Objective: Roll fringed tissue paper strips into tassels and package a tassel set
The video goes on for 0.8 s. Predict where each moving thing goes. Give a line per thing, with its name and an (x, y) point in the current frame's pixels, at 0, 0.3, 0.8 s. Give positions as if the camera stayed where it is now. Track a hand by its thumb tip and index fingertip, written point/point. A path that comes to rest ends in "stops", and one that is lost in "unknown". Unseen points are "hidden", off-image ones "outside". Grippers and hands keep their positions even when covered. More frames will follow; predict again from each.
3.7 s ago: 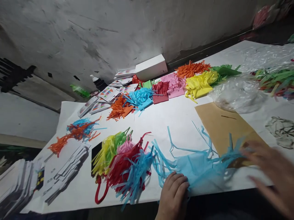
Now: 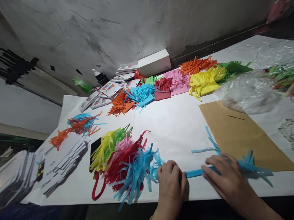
left hand: (179, 171)/(182, 175) (185, 174)/(191, 177) (184, 174)/(189, 179)
right hand: (209, 171)/(202, 170) (201, 172)/(199, 177) (216, 170)/(212, 174)

